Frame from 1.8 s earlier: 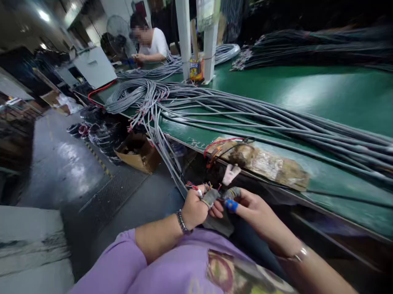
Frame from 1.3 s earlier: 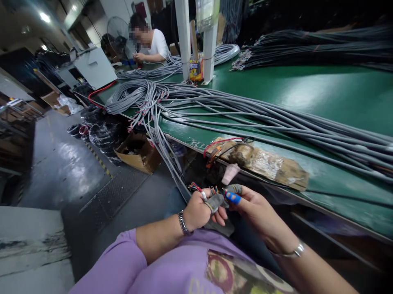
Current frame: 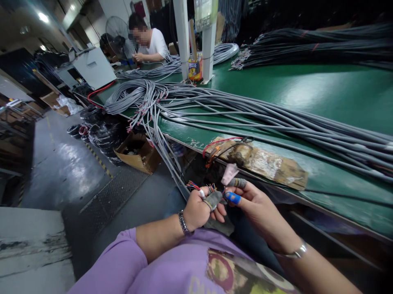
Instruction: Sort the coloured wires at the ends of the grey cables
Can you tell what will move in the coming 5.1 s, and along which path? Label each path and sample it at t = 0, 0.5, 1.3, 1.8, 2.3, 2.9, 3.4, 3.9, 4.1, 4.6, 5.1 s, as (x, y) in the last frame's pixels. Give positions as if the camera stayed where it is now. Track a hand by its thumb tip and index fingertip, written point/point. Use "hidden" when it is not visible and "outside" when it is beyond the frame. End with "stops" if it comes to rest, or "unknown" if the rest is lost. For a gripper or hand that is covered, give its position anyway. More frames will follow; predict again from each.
grey cable with coloured wire ends: (211, 194) (208, 193) (209, 197) (213, 199) (211, 196) (217, 201) (217, 201) (217, 202) (218, 202) (209, 189) (212, 186)
left hand: (222, 191)/(221, 204) (215, 188)/(216, 201) (220, 193)/(219, 205) (226, 197)/(222, 209) (222, 193)/(219, 203) (232, 203)/(225, 215) (232, 202)/(223, 215) (234, 205)/(224, 214) (235, 207)/(225, 217) (220, 188)/(218, 197) (225, 183)/(223, 192)
right hand: (228, 193)/(228, 186) (227, 196)/(227, 191) (235, 194)/(235, 188) (229, 196)/(229, 191) (238, 183)/(233, 186) (226, 197)/(227, 188) (233, 189)/(234, 190) (228, 196)/(228, 192) (225, 198)/(227, 193) (237, 171)/(227, 179) (236, 165)/(226, 177)

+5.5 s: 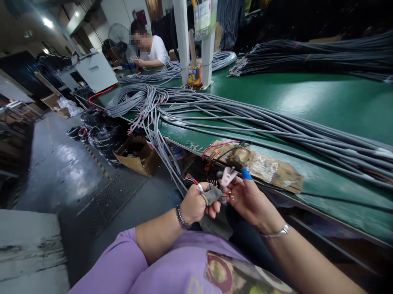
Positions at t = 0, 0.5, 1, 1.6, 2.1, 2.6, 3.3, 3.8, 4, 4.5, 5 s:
grey cable with coloured wire ends: (211, 191) (209, 191) (211, 188) (207, 193) (210, 195) (214, 211) (214, 216) (212, 210) (216, 215) (216, 205) (216, 207)
left hand: (223, 190)/(221, 198) (220, 190)/(220, 198) (222, 183)/(220, 194) (218, 190)/(218, 198) (220, 193)/(218, 202) (228, 214)/(218, 222) (228, 223)/(217, 229) (225, 211)/(216, 221) (234, 219)/(221, 228) (232, 211)/(221, 219) (233, 210)/(222, 221)
right hand: (242, 167)/(225, 180) (235, 169)/(224, 179) (234, 172)/(224, 180) (235, 170)/(225, 175) (231, 182)/(223, 193) (233, 206)/(234, 209) (231, 219)/(230, 219) (226, 210)/(225, 213) (225, 209)/(226, 214) (230, 205)/(228, 208) (228, 209)/(228, 210)

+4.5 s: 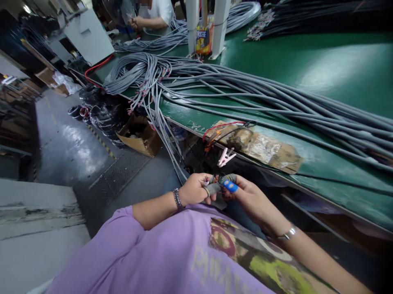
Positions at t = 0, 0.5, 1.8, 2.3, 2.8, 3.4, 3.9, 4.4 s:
grey cable with coloured wire ends: (212, 183) (212, 184) (208, 166) (213, 176) (217, 182) (203, 171) (199, 162) (209, 164)
left hand: (226, 188)/(215, 195) (227, 187)/(216, 196) (220, 165)/(216, 173) (228, 177)/(215, 188) (232, 182)/(220, 191) (218, 169)/(211, 178) (209, 163)/(206, 172) (221, 164)/(216, 173)
right hand: (225, 183)/(223, 186) (223, 186)/(223, 187) (232, 152)/(222, 161) (224, 177)/(222, 178) (226, 181)/(226, 182) (246, 155)/(225, 166) (237, 152)/(223, 162) (237, 146)/(216, 156)

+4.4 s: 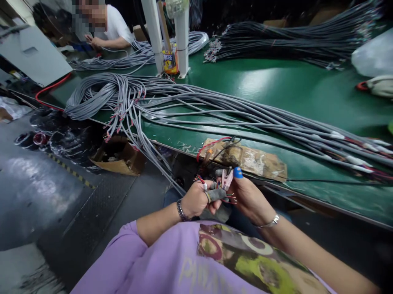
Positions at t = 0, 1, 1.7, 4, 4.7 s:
grey cable with coloured wire ends: (213, 190) (214, 202) (217, 195) (217, 199) (214, 198)
left hand: (228, 192)/(221, 197) (229, 201)/(218, 205) (229, 192)/(221, 199) (233, 197)/(224, 204) (227, 195)/(221, 202)
right hand: (236, 167)/(216, 178) (232, 176)/(223, 182) (237, 169)/(223, 180) (239, 171)/(224, 184) (233, 176)/(224, 180)

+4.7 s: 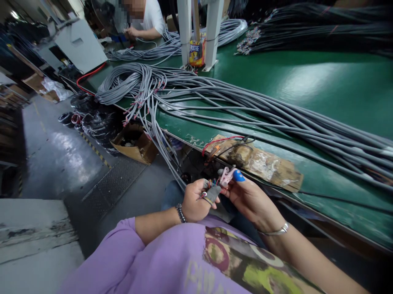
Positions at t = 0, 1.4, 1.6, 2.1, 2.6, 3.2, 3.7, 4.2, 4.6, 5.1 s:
grey cable with coloured wire ends: (210, 189) (206, 202) (207, 195) (209, 191) (196, 189) (205, 197) (210, 196) (207, 196) (207, 193) (208, 200)
left hand: (223, 188)/(217, 195) (223, 206)/(221, 202) (222, 198)/(220, 194) (225, 194)/(221, 190) (208, 188)/(213, 184) (217, 201)/(213, 203) (221, 199)/(214, 205) (218, 197)/(213, 204) (213, 192)/(210, 202) (222, 206)/(213, 207)
right hand: (234, 172)/(225, 175) (234, 177)/(225, 186) (232, 175)/(228, 184) (237, 168)/(221, 176) (226, 184)/(224, 185) (214, 195)/(216, 198) (217, 194)/(219, 197) (213, 193)/(214, 191) (226, 182)/(229, 185) (210, 194)/(213, 196)

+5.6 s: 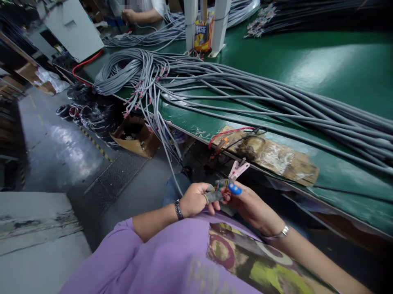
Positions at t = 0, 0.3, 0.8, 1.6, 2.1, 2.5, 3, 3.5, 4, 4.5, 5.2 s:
grey cable with coloured wire ends: (214, 192) (214, 194) (213, 188) (211, 187) (213, 188) (212, 189) (211, 186) (211, 187) (210, 187) (211, 190) (222, 186)
left hand: (227, 194)/(217, 200) (227, 196)/(218, 203) (221, 188)/(217, 195) (219, 186)/(214, 194) (221, 188)/(215, 195) (223, 191)/(214, 196) (219, 186)/(213, 194) (219, 187)/(212, 194) (216, 185)/(212, 193) (221, 189)/(214, 197) (232, 185)/(222, 189)
right hand: (229, 184)/(223, 188) (219, 189)/(219, 190) (220, 182)/(223, 187) (220, 183)/(219, 185) (219, 186)/(220, 188) (217, 186)/(220, 189) (222, 182)/(222, 185) (221, 184)/(220, 184) (220, 188)/(223, 192) (219, 185)/(223, 178) (248, 160)/(231, 169)

